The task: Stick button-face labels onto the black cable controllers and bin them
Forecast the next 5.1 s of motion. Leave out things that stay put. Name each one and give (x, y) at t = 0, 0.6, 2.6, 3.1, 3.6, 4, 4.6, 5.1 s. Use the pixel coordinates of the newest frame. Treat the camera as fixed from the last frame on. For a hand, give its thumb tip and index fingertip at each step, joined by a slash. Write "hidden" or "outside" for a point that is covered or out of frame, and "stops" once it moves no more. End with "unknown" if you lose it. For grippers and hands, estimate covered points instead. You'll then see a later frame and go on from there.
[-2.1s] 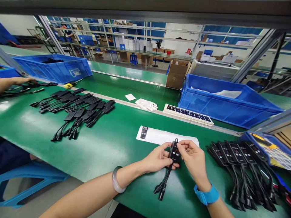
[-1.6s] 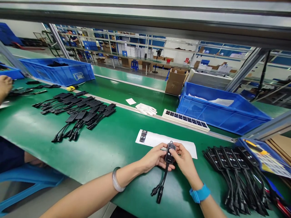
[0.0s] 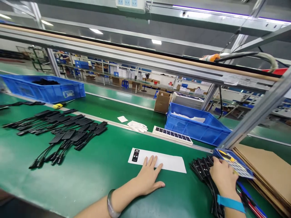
black cable controller: hidden hidden hidden hidden (83, 137) (157, 160) (163, 170) (164, 171)
black button-face label: (135, 155) (135, 156) hidden hidden (165, 162) (172, 162) (164, 169) (164, 170)
bunch of black cable controllers: (68, 122) (68, 122) (63, 127) (89, 134) (95, 132) stops
left hand: (166, 186)/(163, 164) (163, 186)/(167, 166) (72, 122)/(65, 119) (89, 128)/(87, 125) (88, 139)/(85, 136) (162, 160)/(158, 159) (165, 182)/(165, 168) (167, 179)/(166, 168)
right hand: (215, 164)/(214, 158) (138, 152)/(136, 154) unknown

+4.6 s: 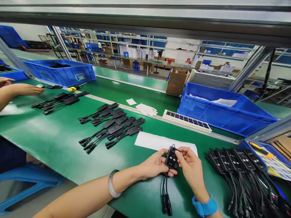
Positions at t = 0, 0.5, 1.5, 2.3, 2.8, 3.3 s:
black cable controller: (171, 159) (172, 159) (168, 156) (174, 147) (250, 156) hidden
black button-face label: (172, 157) (173, 158) (168, 155) (175, 145) hidden hidden
white label backing strip: (165, 144) (165, 144) (165, 144) (165, 144) (162, 144) (164, 135)
left hand: (173, 171)/(173, 156) (175, 169)/(174, 157) (168, 150)/(168, 153) (171, 155)/(174, 144) (156, 145)/(162, 138) (155, 140)/(162, 132)
right hand: (176, 151)/(177, 151) (175, 152)/(177, 150) (162, 162)/(167, 145) (175, 153)/(174, 140) (254, 161)/(249, 152) (186, 147)/(187, 148)

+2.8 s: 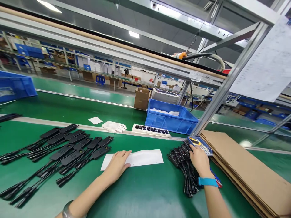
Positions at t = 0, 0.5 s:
white label backing strip: (134, 159) (133, 149)
left hand: (127, 162)/(132, 153) (124, 157)/(131, 147)
right hand: (192, 150)/(190, 145) (152, 154)/(153, 155)

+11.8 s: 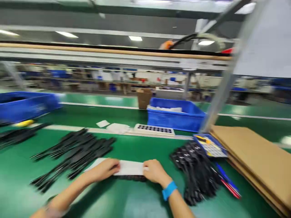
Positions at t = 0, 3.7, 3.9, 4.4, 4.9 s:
sheet of black button labels: (127, 169) hidden (112, 175) (127, 175) (125, 173)

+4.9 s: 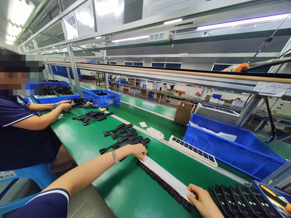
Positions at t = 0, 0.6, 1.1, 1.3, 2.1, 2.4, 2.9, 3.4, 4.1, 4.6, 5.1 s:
black cable controller: hidden hidden hidden hidden (165, 165) (170, 178) (173, 185) (174, 186) (174, 187) (172, 178) (177, 178)
black button-face label: hidden (200, 184) (203, 181) (225, 178) (186, 179) (180, 182) (174, 185) (174, 185) (174, 185) (172, 177) (177, 177)
sheet of black button labels: (165, 179) (172, 167) (173, 163) (170, 153) (175, 151) stops
left hand: (144, 164)/(142, 158) (152, 148)/(153, 138) (152, 150)/(151, 141) (152, 148)/(151, 140) (169, 169)/(167, 167) (174, 187)/(173, 178) (175, 197)/(177, 184) (175, 195)/(178, 183) (175, 193)/(178, 184) (172, 172)/(175, 176) (172, 173)/(177, 170)
right hand: (189, 197)/(190, 199) (203, 176)/(202, 175) (211, 178)/(212, 177) (231, 183)/(234, 181) (193, 176)/(193, 175) (185, 176)/(185, 176) (178, 178)/(178, 177) (177, 178)/(178, 178) (177, 177)/(181, 172) (170, 184)/(174, 168) (176, 184)/(181, 167)

